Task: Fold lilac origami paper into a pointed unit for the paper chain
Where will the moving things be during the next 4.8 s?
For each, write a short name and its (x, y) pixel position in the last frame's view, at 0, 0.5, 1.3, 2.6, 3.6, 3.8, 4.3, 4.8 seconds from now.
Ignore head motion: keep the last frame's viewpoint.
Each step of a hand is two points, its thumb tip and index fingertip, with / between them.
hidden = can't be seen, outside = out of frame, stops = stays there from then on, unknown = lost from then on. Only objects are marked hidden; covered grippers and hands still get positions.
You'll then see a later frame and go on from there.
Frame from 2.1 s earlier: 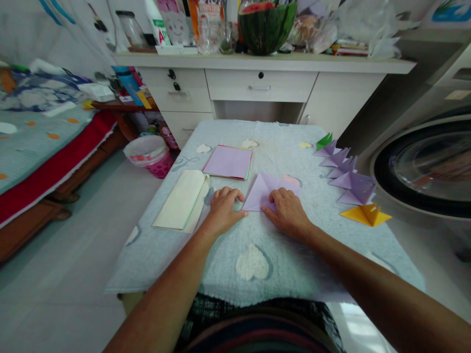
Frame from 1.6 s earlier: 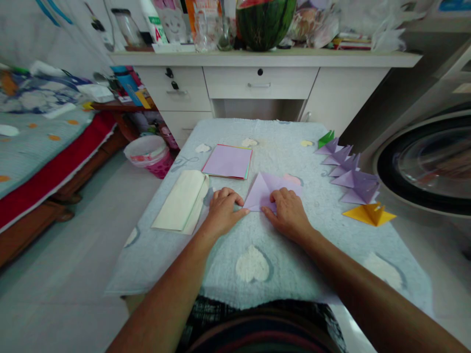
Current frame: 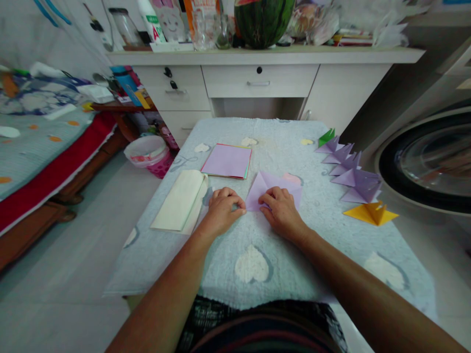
left hand: (244, 211)/(244, 210) (243, 209)/(243, 211) (242, 208)/(242, 210) (232, 206)/(240, 204) (244, 208)/(241, 205) stops
right hand: (262, 207)/(258, 203) (263, 206)/(258, 203) (256, 220)/(246, 212) (256, 221)/(247, 213) (276, 224)/(265, 214) (266, 230)/(258, 211) (267, 232)/(260, 212) (294, 232)/(286, 212)

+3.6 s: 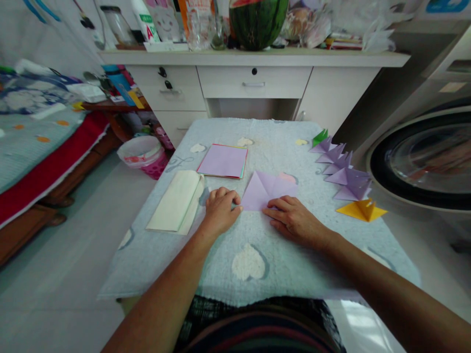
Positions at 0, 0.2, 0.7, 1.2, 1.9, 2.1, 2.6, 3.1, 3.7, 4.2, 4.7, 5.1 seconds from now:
left hand: (240, 207)/(238, 205) (240, 208)/(238, 205) (239, 207)/(238, 206) (238, 207)/(238, 207) (239, 206)/(239, 206) (245, 207)/(246, 200) (251, 208)/(255, 208) (246, 201)/(252, 198) (247, 208)/(260, 208) (259, 217)/(264, 207) (248, 208)/(251, 210) (249, 211)/(254, 211)
right hand: (271, 222)/(261, 213) (262, 228)/(254, 210) (263, 231)/(256, 211) (289, 230)/(281, 211) (297, 204)/(294, 196) (285, 204)/(285, 195) (282, 217)/(279, 199) (303, 197)/(301, 198) (300, 201)/(295, 201) (289, 214)/(283, 215) (285, 224)/(271, 214) (280, 215)/(272, 216)

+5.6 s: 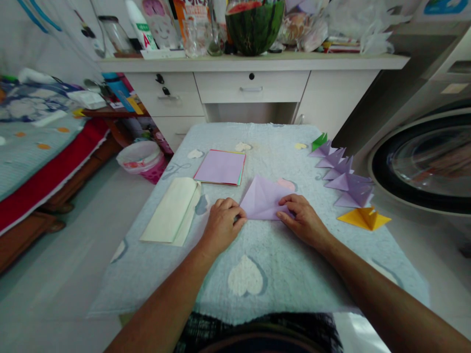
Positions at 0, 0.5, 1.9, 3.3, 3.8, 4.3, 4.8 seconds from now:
left hand: (245, 219)/(245, 219) (244, 216)/(244, 217) (243, 213)/(241, 216) (239, 214)/(237, 214) (230, 214)/(237, 211) (238, 217)/(238, 215) (239, 214)/(238, 215)
right hand: (278, 213)/(283, 217) (277, 212)/(283, 214) (281, 205)/(285, 201) (257, 211)/(270, 205) (249, 213)/(267, 203) stops

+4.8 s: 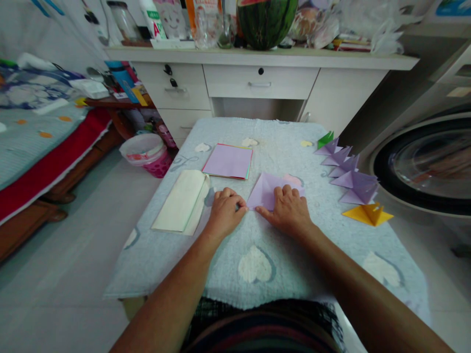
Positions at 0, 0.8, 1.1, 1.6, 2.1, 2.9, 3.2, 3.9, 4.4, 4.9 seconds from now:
left hand: (246, 208)/(245, 208) (238, 206)/(243, 206) (246, 208)/(244, 205) (251, 208)/(245, 206) (237, 207)/(242, 206) (249, 207)/(243, 201) (249, 208)/(242, 200) (248, 207)/(241, 201) (248, 207)/(241, 201) (252, 210)/(268, 206)
right hand: (257, 204)/(276, 196) (256, 205)/(275, 195) (257, 204)/(275, 195) (257, 204)/(275, 195) (257, 206)/(275, 196) (262, 206)/(276, 197) (273, 208)/(281, 196) (296, 209)/(302, 186) (297, 207)/(297, 194) (292, 208)/(286, 200)

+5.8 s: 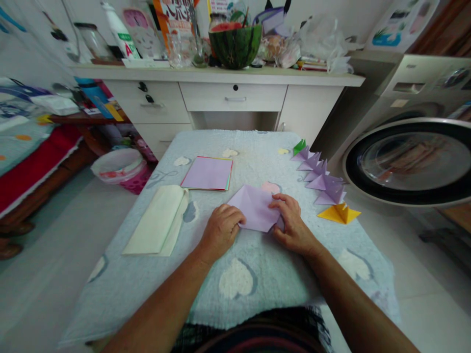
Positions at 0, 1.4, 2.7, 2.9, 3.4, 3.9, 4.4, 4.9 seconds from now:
left hand: (236, 222)/(245, 224) (240, 220)/(243, 220) (236, 218)/(236, 217) stops
right hand: (276, 227)/(269, 209) (278, 231)/(259, 220) (271, 217)/(272, 217) (272, 216)/(273, 206) (275, 215)/(278, 202) (275, 215)/(278, 205) stops

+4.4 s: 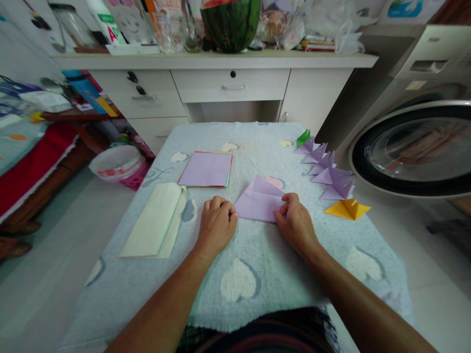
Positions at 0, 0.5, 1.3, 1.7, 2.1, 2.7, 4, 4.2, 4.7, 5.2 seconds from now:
right hand: (279, 211)/(281, 201) (279, 211)/(280, 204) (269, 211)/(275, 215) (264, 214)/(273, 210) (267, 213)/(254, 208) (260, 212)/(257, 209) (263, 207)/(260, 209) (263, 207)/(261, 209) (260, 212)/(257, 214) (244, 237)/(245, 212)

